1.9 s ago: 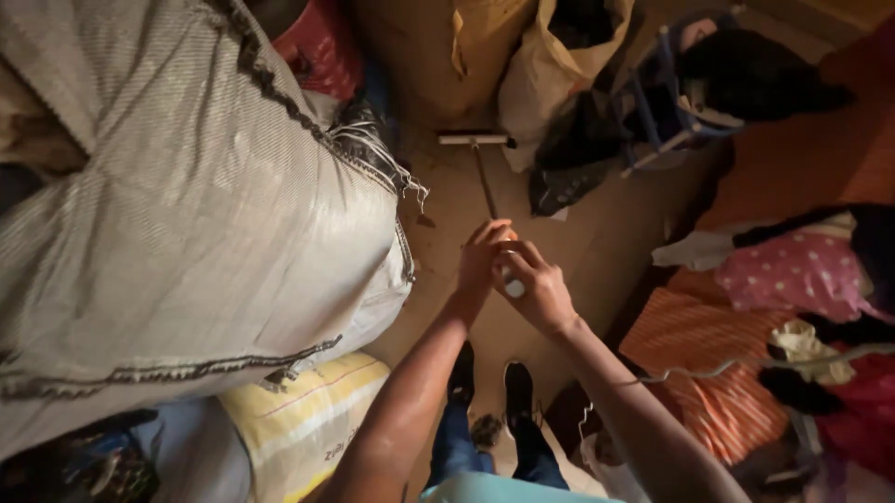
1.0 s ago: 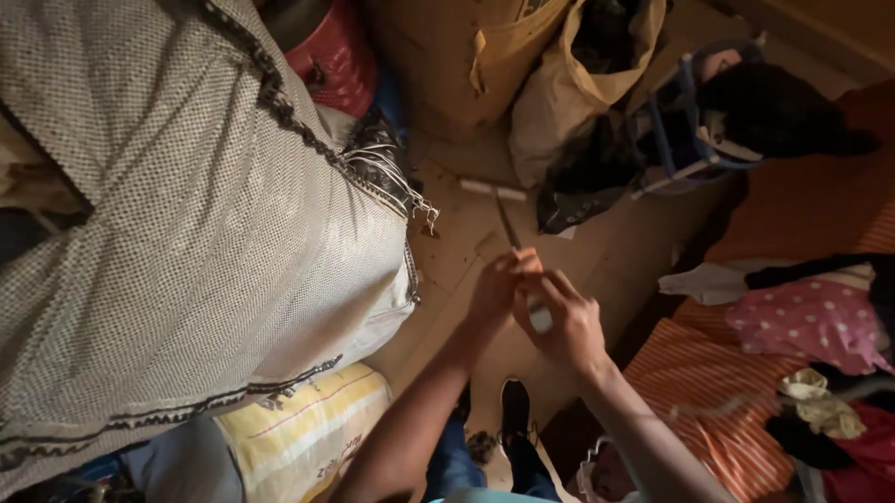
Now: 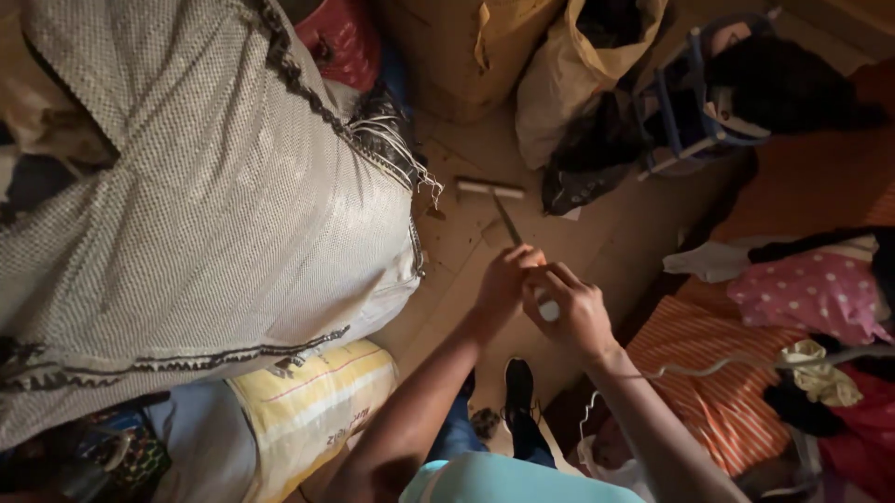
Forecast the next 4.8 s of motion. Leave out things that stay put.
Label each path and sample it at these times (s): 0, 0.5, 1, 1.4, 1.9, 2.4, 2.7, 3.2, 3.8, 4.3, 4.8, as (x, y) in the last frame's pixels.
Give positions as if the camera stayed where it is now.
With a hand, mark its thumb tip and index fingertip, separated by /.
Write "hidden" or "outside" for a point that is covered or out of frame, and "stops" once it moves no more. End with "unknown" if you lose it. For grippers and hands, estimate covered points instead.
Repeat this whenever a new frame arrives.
long-handled broom with white head: (506, 221) (525, 278) (498, 264) (509, 310) (478, 286) (480, 359) (496, 317) (499, 398) (475, 385) (476, 342) (468, 413)
brown cardboard piece: hidden hidden hidden hidden hidden (431, 332) outside stops
left hand: (544, 275)/(540, 272) (568, 319)/(564, 316) (539, 302)/(535, 302) (561, 338)/(558, 333) (525, 321)/(523, 322) (555, 398)/(548, 391) (538, 359)/(536, 357) (549, 419)/(548, 409) (527, 404)/(524, 397) (515, 377)/(516, 372) (546, 426)/(545, 408)
right hand: (527, 294)/(529, 286) (558, 334)/(560, 323) (533, 333)/(532, 320) (570, 376)/(566, 361) (526, 369)/(522, 357) (547, 452)/(547, 431) (531, 411)/(526, 396) (541, 474)/(537, 455) (523, 449)/(517, 434) (516, 426)/(515, 411) (548, 476)/(543, 462)

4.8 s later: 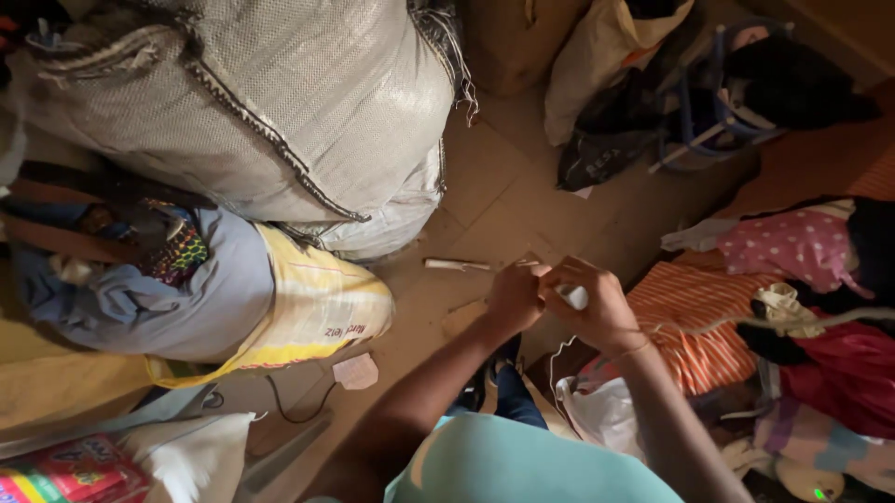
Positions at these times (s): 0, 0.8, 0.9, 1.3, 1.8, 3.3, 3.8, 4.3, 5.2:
long-handled broom with white head: (478, 272) (531, 236) (522, 229) (512, 235) (587, 243) (676, 221) (660, 253) (705, 206) (694, 258)
left hand: (547, 296)/(548, 281) (488, 243)/(489, 218) (495, 238)/(497, 209) (504, 225)/(507, 195) (570, 259)/(563, 221) (649, 262)/(654, 261) (655, 301)/(657, 301) (628, 255)/(667, 246) (660, 303)/(671, 295)
right hand: (547, 305)/(544, 294) (543, 216)/(550, 206) (528, 209)/(528, 197) (522, 200)/(527, 191) (573, 248)/(578, 240) (684, 296)/(704, 277) (690, 328)/(700, 314) (669, 274)/(699, 252) (659, 312)/(674, 302)

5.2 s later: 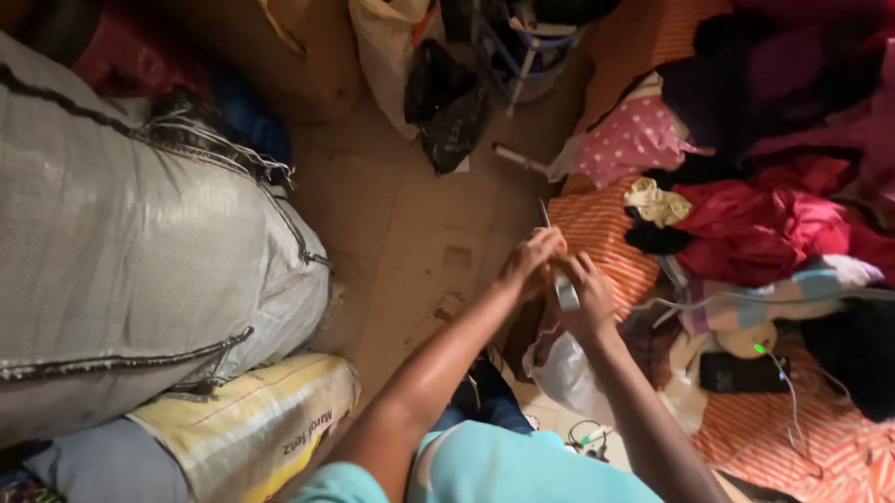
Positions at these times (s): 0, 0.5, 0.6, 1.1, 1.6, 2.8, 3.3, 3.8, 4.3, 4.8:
long-handled broom with white head: (543, 207) (511, 311) (496, 347) (475, 278) (448, 418) outside (460, 427) outside outside outside
brown cardboard piece: (420, 382) (420, 382) (420, 382) (420, 382) (397, 426) outside outside outside outside outside
left hand: (562, 261)/(563, 247) (542, 357)/(550, 352) (548, 383)/(553, 375) (503, 334)/(513, 315) (512, 450)/(520, 447) outside (511, 445)/(507, 421) outside outside outside
right hand: (547, 279)/(551, 259) (539, 389)/(544, 377) (542, 416)/(541, 403) (498, 362)/(505, 333) outside/(499, 495) outside outside/(491, 499) outside outside outside

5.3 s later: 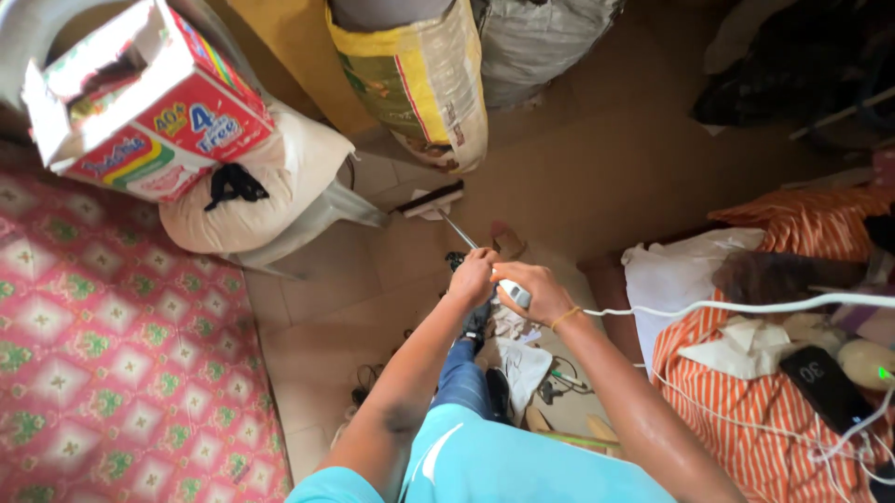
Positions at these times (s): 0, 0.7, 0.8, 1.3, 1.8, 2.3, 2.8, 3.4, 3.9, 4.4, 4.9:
long-handled broom with white head: (463, 235) (512, 318) (523, 296) (544, 317) (518, 419) (502, 433) (496, 427) (559, 376) (620, 489) outside (539, 440)
brown cardboard piece: (506, 240) (506, 240) (506, 240) (506, 240) (472, 309) (476, 319) (466, 307) (487, 314) stops
white cloth: (523, 370) (523, 370) (523, 370) (523, 370) (523, 370) (523, 370) (523, 370) (523, 370) (523, 370) (491, 487) (512, 496)
dark green patterned cloth: (457, 261) (466, 324) (470, 329) (470, 329) (460, 368) (463, 327) stops
left hand: (493, 274)/(497, 262) (539, 340)/(548, 337) (546, 324)/(553, 318) (550, 363)/(567, 346) (550, 436)/(568, 425) (532, 444)/(542, 432) (519, 447)/(529, 430) (563, 420)/(574, 395) outside/(651, 501) outside (563, 462)/(569, 453)
right hand: (499, 292)/(495, 275) (555, 404)/(552, 382) (560, 388)/(559, 363) (552, 410)/(560, 388) outside/(551, 486) outside/(519, 492) outside/(501, 485) (551, 479)/(558, 461) outside outside outside

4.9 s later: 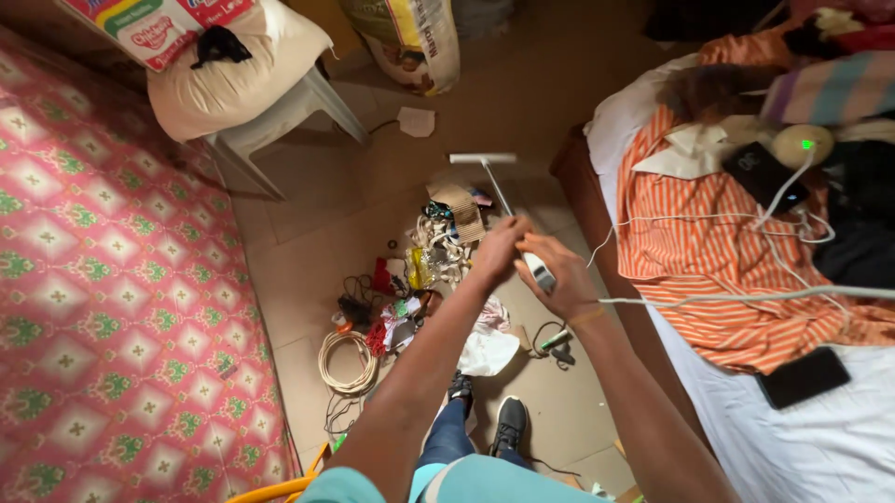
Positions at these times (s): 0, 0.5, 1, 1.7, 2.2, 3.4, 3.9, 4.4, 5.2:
long-handled broom with white head: (499, 194) (469, 204) (463, 285) (426, 205) (434, 295) (536, 315) (560, 267) (547, 295) (530, 441)
brown cardboard piece: (459, 207) (465, 214) (459, 299) (497, 298) (497, 298) (497, 298) (497, 298) (497, 298) (505, 423)
dark green patterned cloth: (436, 211) (436, 211) (446, 312) hidden hidden (505, 333) (505, 333) (505, 333) (481, 436)
yellow plastic wrapper: (417, 267) (417, 267) (417, 267) (396, 227) (410, 281) (444, 393) stops
left hand: (525, 241)/(529, 231) (496, 246)/(502, 235) (516, 301)/(523, 284) (460, 242)/(466, 224) (477, 309)/(477, 308) (591, 319)/(590, 315) (582, 317)/(593, 287) (575, 317)/(580, 304) (585, 439)/(584, 433)
right hand: (517, 264)/(521, 244) (496, 258)/(497, 239) (507, 305)/(502, 290) (446, 246)/(450, 231) (475, 342)/(468, 325) (609, 369)/(599, 349) (603, 327)/(598, 306) (586, 360)/(581, 334) (591, 493)/(584, 474)

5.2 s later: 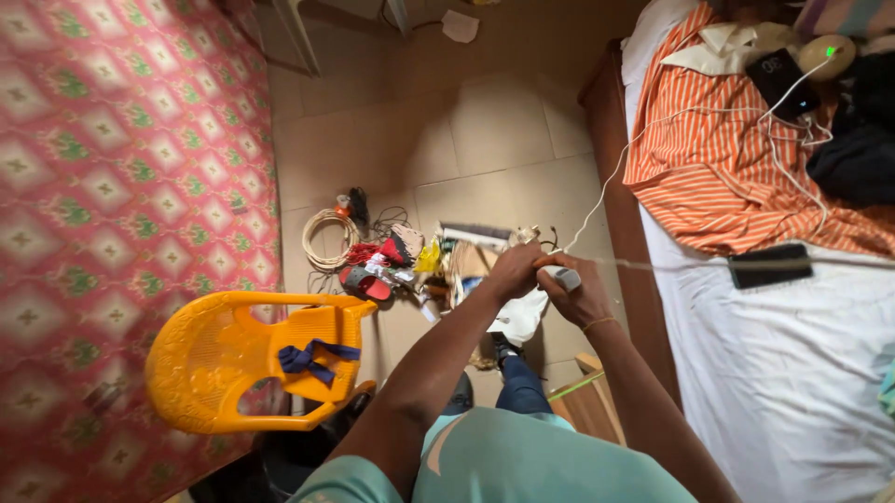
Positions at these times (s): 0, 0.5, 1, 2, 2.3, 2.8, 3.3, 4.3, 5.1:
long-handled broom with white head: (496, 250) (476, 278) (553, 209) (589, 168) (584, 206) (581, 268) (558, 243) (439, 240) (400, 321)
brown cardboard piece: (475, 260) hidden hidden hidden (460, 315) (460, 315) (460, 315) (460, 315) hidden
dark green patterned cloth: (453, 243) (429, 298) (441, 281) (441, 281) (441, 281) (441, 281) (441, 281) hidden hidden
left hand: (544, 274)/(544, 269) (517, 301)/(524, 293) (539, 264)/(558, 234) (574, 230)/(594, 209) (577, 277)/(591, 264) (563, 335)/(567, 334) (576, 288)/(590, 288) (469, 261)/(478, 250) (461, 297)/(468, 290)
right hand: (539, 273)/(537, 266) (511, 309)/(513, 297) (548, 255)/(560, 236) (584, 234)/(594, 219) (581, 292)/(592, 273) (553, 343)/(565, 335) (569, 290)/(577, 275) (457, 277)/(463, 266) (449, 295)/(452, 287)

